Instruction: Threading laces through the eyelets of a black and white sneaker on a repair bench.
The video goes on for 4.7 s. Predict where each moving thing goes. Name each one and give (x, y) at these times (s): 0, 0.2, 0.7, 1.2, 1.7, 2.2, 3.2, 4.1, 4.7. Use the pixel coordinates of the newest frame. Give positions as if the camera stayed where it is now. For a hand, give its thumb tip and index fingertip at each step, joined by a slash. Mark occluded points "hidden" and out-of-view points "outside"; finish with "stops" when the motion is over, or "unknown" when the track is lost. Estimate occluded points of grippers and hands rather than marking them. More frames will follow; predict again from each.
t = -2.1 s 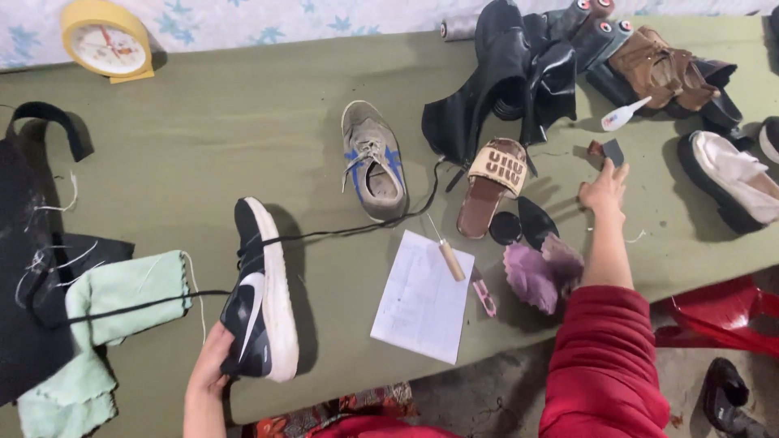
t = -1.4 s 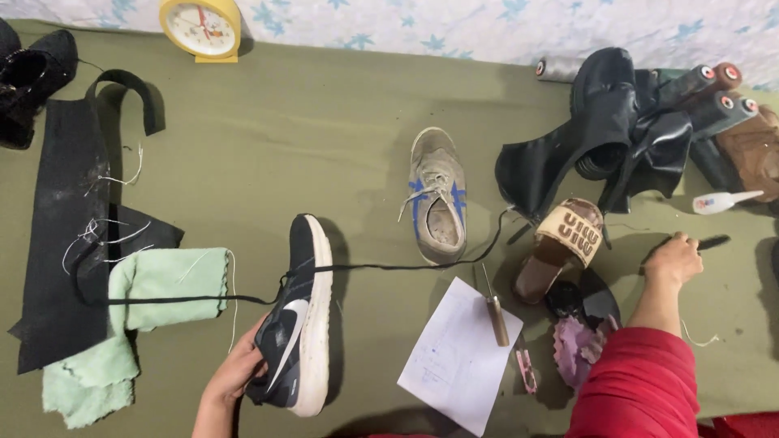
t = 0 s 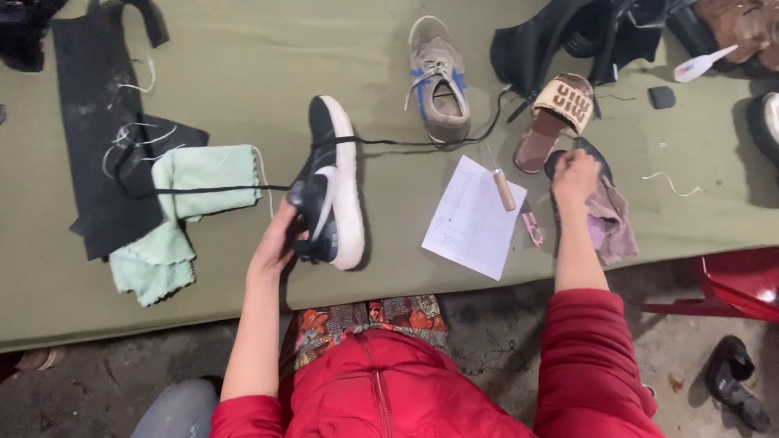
black and white sneaker: (329, 185) (365, 187) (375, 188) (359, 186) (366, 194) (349, 188) (346, 186) (368, 193) (365, 194)
small brown sponge: (561, 158) (543, 141) (413, 162) (313, 69) (374, 162) (349, 192) (360, 153) (560, 167) (527, 151)
black shoelace: (408, 144) (408, 144) (456, 150) (268, 86) (283, 141) stops
left hand: (303, 200)/(306, 188) (307, 205)/(309, 186) (372, 239)/(350, 200) (327, 223)/(332, 199) (324, 223)/(324, 201) (329, 233)/(320, 201) (324, 233)/(317, 203) (354, 227)/(335, 228) (356, 224)/(342, 222)
right hand: (563, 158)/(568, 158) (536, 144)/(537, 137) (414, 174)/(416, 165) (321, 54)/(327, 37) (384, 157)/(385, 159) (350, 195)/(347, 191) (351, 161)/(350, 162) (565, 168)/(570, 165) (533, 147)/(534, 143)

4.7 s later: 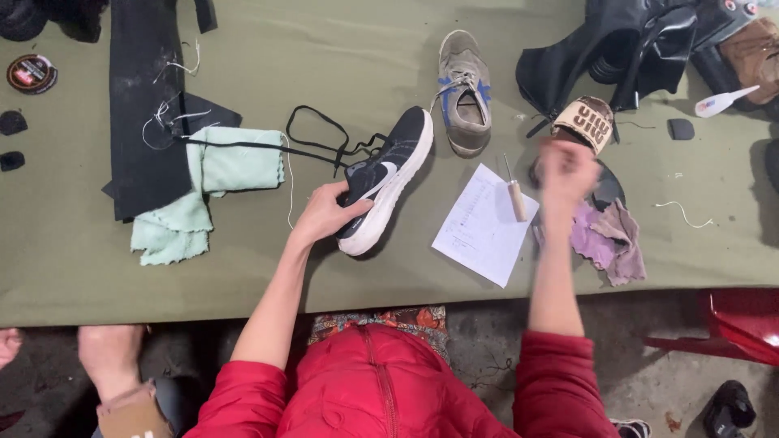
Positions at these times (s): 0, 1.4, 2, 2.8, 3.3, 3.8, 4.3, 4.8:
black and white sneaker: (386, 180) (413, 199) (379, 178) (401, 171) (398, 154) (398, 174) (393, 159) (392, 161)
small brown sponge: (547, 156) (477, 128) (599, 163) (566, 165) (373, 195) (395, 139) (389, 192) (386, 179)
left hand: (374, 206)/(361, 203) (396, 245)/(377, 241) (373, 207)/(361, 212) (387, 221)/(376, 204) (382, 216)/(383, 177) (390, 222)/(388, 186) (384, 217)/(385, 190) (377, 233)/(386, 179)
right hand: (553, 153)/(555, 148) (471, 125)/(473, 127) (607, 160)/(609, 159) (561, 159)/(565, 154) (382, 179)/(376, 172) (399, 141)/(396, 137) (386, 190)/(383, 181) (388, 189)/(385, 181)

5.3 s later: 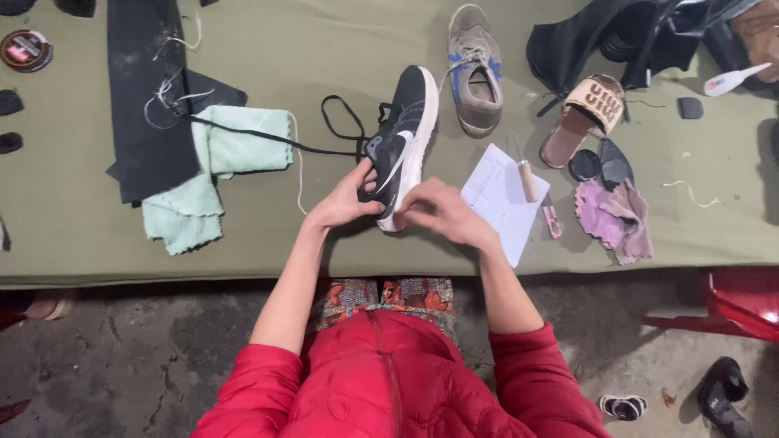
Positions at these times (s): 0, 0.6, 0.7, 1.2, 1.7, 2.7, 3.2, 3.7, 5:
black and white sneaker: (402, 146) (373, 114) (372, 114) (373, 115) (354, 120) (361, 122) (360, 122) (360, 121) (349, 128)
small brown sponge: (400, 218) (592, 163) (587, 162) (601, 146) (391, 159) (395, 199) (405, 193) (408, 188) (401, 182)
left hand: (386, 212)/(384, 155) (387, 173)/(361, 139) (387, 172)/(362, 138) (390, 160)/(365, 137) (362, 145)/(378, 155) (368, 143)/(373, 146) (367, 141)/(367, 141) (365, 145)/(367, 142) (380, 153)/(371, 163)
right hand: (408, 216)/(405, 210) (598, 163)/(602, 158) (589, 164)/(594, 160) (592, 148)/(597, 143) (390, 160)/(384, 159) (403, 199)/(397, 197) (411, 193)/(406, 189) (413, 196)/(408, 192) (401, 184)/(397, 179)

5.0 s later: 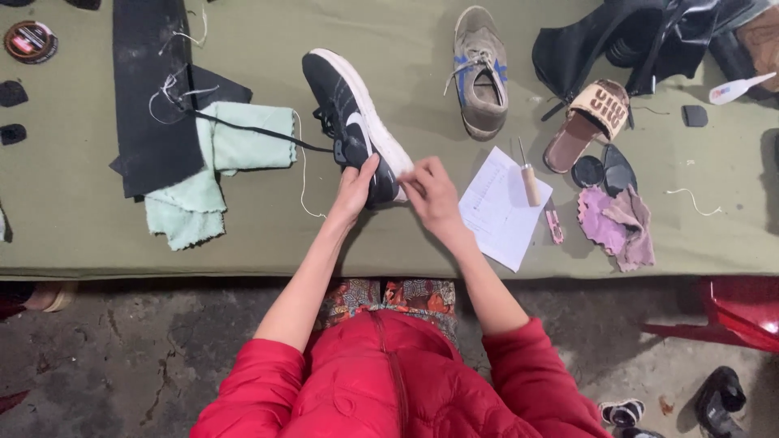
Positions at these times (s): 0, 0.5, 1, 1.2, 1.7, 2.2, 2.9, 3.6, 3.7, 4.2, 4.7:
small brown sponge: (405, 181) (453, 201) (430, 214) (425, 216) (412, 215) (403, 217) (405, 219) (416, 202) (415, 199) (393, 175) (388, 150)
left hand: (386, 152)/(376, 162) (343, 194)/(338, 191) (415, 210)/(418, 197) (416, 212)/(420, 196) (398, 201)/(407, 188) (385, 196)/(396, 187) (385, 201)/(394, 194) (290, 202)/(287, 195) (227, 231)/(221, 230) (175, 281)/(169, 287) (185, 274)/(169, 277)
right hand: (406, 184)/(402, 179) (453, 188)/(445, 168) (431, 204)/(417, 181) (427, 205)/(416, 182) (418, 210)/(414, 180) (408, 214)/(414, 185) (408, 221)/(414, 186) (428, 196)/(424, 181) (427, 191)/(420, 181) (394, 183)/(388, 172) (384, 152)/(385, 152)

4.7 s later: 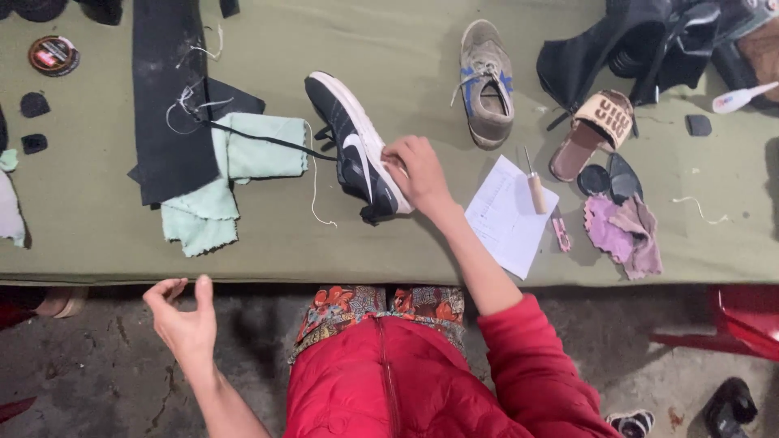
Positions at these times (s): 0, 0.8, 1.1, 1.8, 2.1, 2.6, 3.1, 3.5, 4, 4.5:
black and white sneaker: (355, 146) (360, 148) (364, 141) (399, 144) (407, 181) (403, 185) (404, 189) (402, 187) (402, 191) (410, 188)
small brown sponge: (392, 159) (398, 219) (391, 183) (601, 177) (595, 180) (598, 182) (426, 182) (433, 187) (471, 147) (454, 163)
left hand: (194, 282)/(179, 285) (359, 170)/(365, 185) (370, 168)/(378, 181) (391, 176)/(388, 165) (375, 207)/(373, 197) (390, 205)/(383, 197) (399, 215)/(385, 214) (391, 210)/(383, 210) (389, 211)/(384, 210) (400, 220)/(390, 218)
right hand: (388, 162)/(388, 161) (396, 216)/(393, 220) (397, 184)/(392, 179) (609, 175)/(605, 170) (602, 178)/(601, 174) (604, 183)/(599, 180) (432, 179)/(426, 175) (442, 181)/(436, 177) (474, 149)/(467, 145) (455, 156)/(449, 154)

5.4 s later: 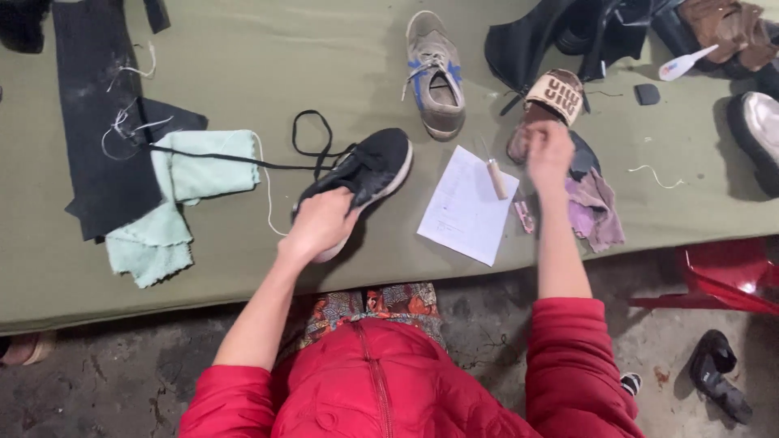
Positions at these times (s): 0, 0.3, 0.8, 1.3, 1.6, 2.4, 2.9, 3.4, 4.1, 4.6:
black and white sneaker: (358, 185) (327, 173) (341, 182) (341, 184) (343, 185) (343, 192) (346, 192) (352, 196) (351, 197) (341, 193)
small brown sponge: (527, 137) (552, 157) (443, 139) (394, 135) (400, 132) (559, 150) (543, 155) (416, 128) (407, 136) (385, 119)
left hand: (353, 213)/(350, 208) (339, 207)/(342, 197) (357, 223)/(361, 213) (362, 225)/(364, 215) (363, 224)/(364, 218) (361, 232)/(364, 232) (365, 235)/(367, 236) (371, 240)/(374, 237) (373, 243)/(374, 238) (370, 233)/(368, 226)
right hand: (537, 134)/(528, 132) (556, 155)/(560, 153) (452, 137)/(442, 131) (405, 129)/(395, 125) (409, 124)/(397, 119) (566, 148)/(561, 144) (546, 153)/(552, 149) (428, 126)/(414, 118) (418, 136)/(403, 126) (393, 129)/(377, 121)

